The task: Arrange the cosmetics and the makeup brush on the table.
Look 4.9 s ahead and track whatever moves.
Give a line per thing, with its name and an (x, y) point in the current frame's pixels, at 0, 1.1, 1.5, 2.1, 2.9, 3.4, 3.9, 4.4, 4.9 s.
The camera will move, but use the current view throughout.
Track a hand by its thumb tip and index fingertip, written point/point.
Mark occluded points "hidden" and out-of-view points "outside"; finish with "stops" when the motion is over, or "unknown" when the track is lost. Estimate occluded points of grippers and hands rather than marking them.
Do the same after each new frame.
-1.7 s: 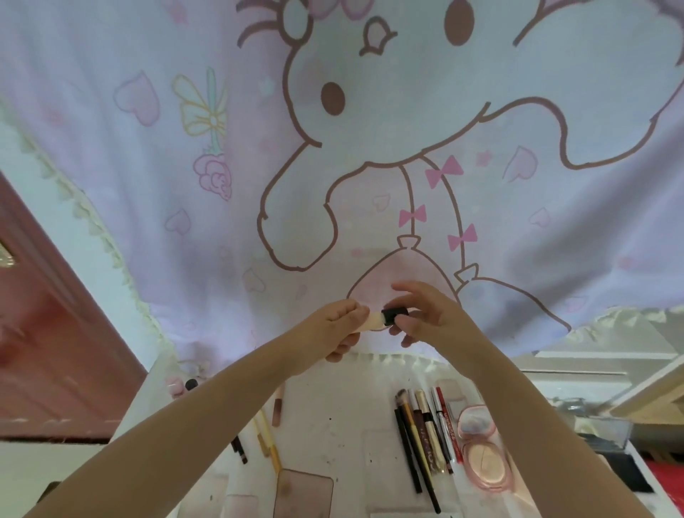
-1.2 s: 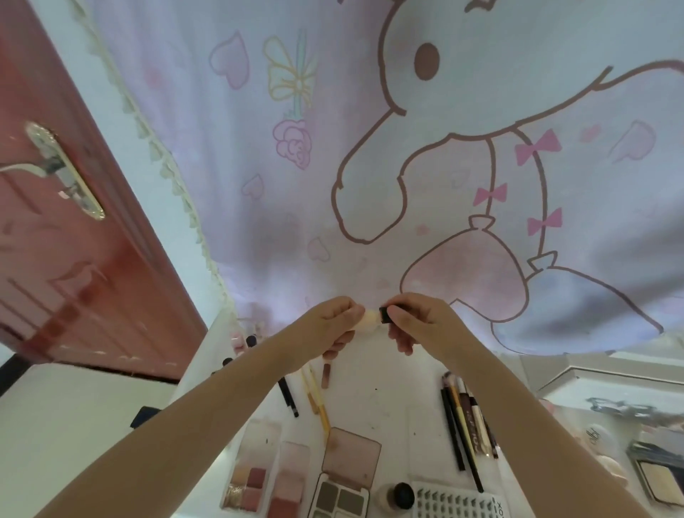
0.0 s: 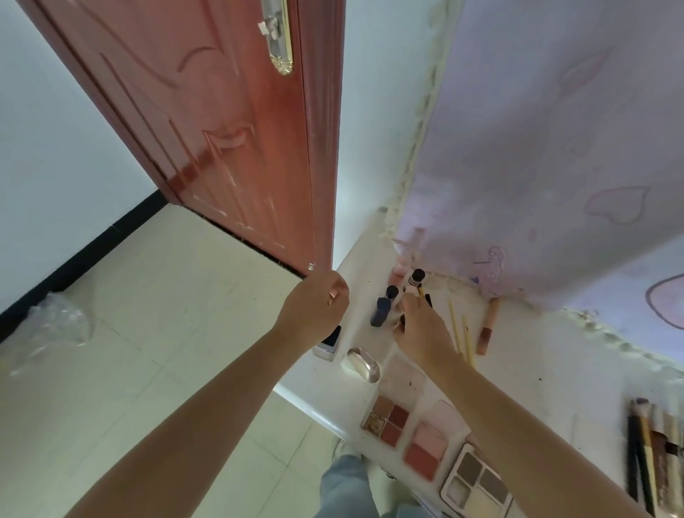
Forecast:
pink-brown lip gloss tube: (487, 326) (493, 323) (593, 346) outside outside outside outside outside outside
left hand: (341, 284)/(343, 286) (409, 304)/(415, 279) (569, 345)/(552, 341) outside outside outside outside (643, 447)/(672, 492) (627, 457)/(624, 472)
right hand: (397, 318)/(399, 300) (495, 344)/(497, 352) (628, 343)/(626, 383) outside outside outside outside outside/(682, 499) (671, 514)/(657, 492)

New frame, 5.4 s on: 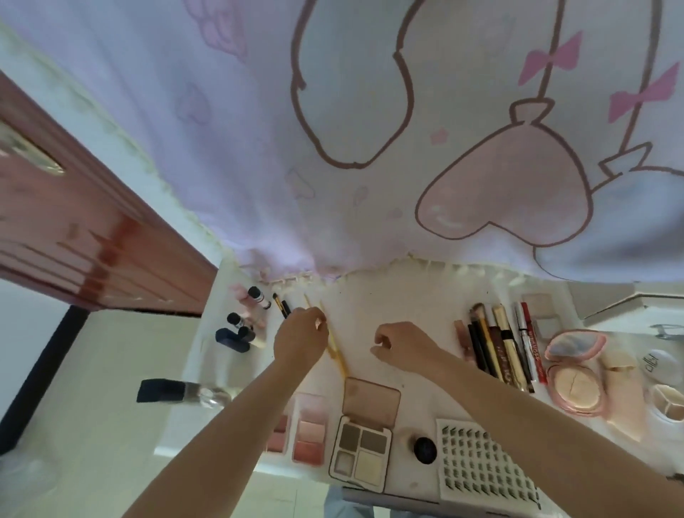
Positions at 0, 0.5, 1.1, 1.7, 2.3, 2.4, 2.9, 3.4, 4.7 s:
yellow makeup brushes: (332, 346) (328, 341) (438, 305) (450, 331) (451, 327) (449, 325) (450, 341) stops
thin black brush with gold ferrule: (280, 305) (280, 305) (280, 305) (280, 305) (290, 307) (294, 307) (429, 336) (451, 362) (451, 362)
black eyeliner pencil: (287, 308) (287, 308) (287, 308) (287, 308) (294, 312) (297, 314) (421, 344) (432, 280) (491, 182)
left hand: (319, 317)/(322, 315) (268, 340)/(268, 332) (345, 341)/(340, 312) (324, 333)/(335, 314) (287, 337)/(283, 326) (289, 340)/(287, 335) (427, 344)/(426, 350) (420, 285)/(433, 296) (456, 181)/(426, 209)
right hand: (370, 346)/(375, 341) (319, 336)/(324, 332) (389, 317)/(391, 315) (452, 362)/(435, 352) (432, 359)/(425, 353) (443, 363)/(438, 359) (464, 372)/(453, 363) (489, 326)/(474, 319) outside

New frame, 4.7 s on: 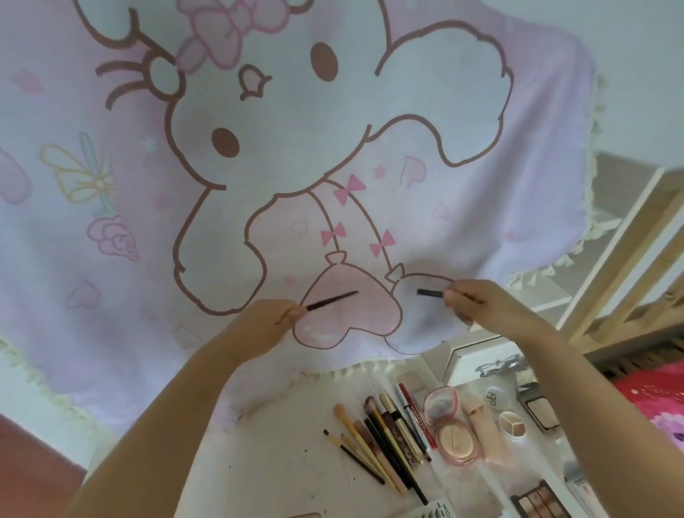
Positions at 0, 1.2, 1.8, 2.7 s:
thin black brush with gold ferrule: (354, 456) (354, 456) (354, 456) (348, 422)
black eyeliner pencil: (323, 303) (342, 322) (346, 349) (340, 446)
black eyeliner cap: (431, 293) (390, 309) hidden hidden
left hand: (303, 307)/(287, 330) (320, 323)/(305, 346) (330, 370)/(336, 379) (349, 462)/(345, 474)
right hand: (444, 294)/(455, 314) (398, 309)/(393, 311) (354, 337)/(346, 334) (361, 438)/(364, 434)

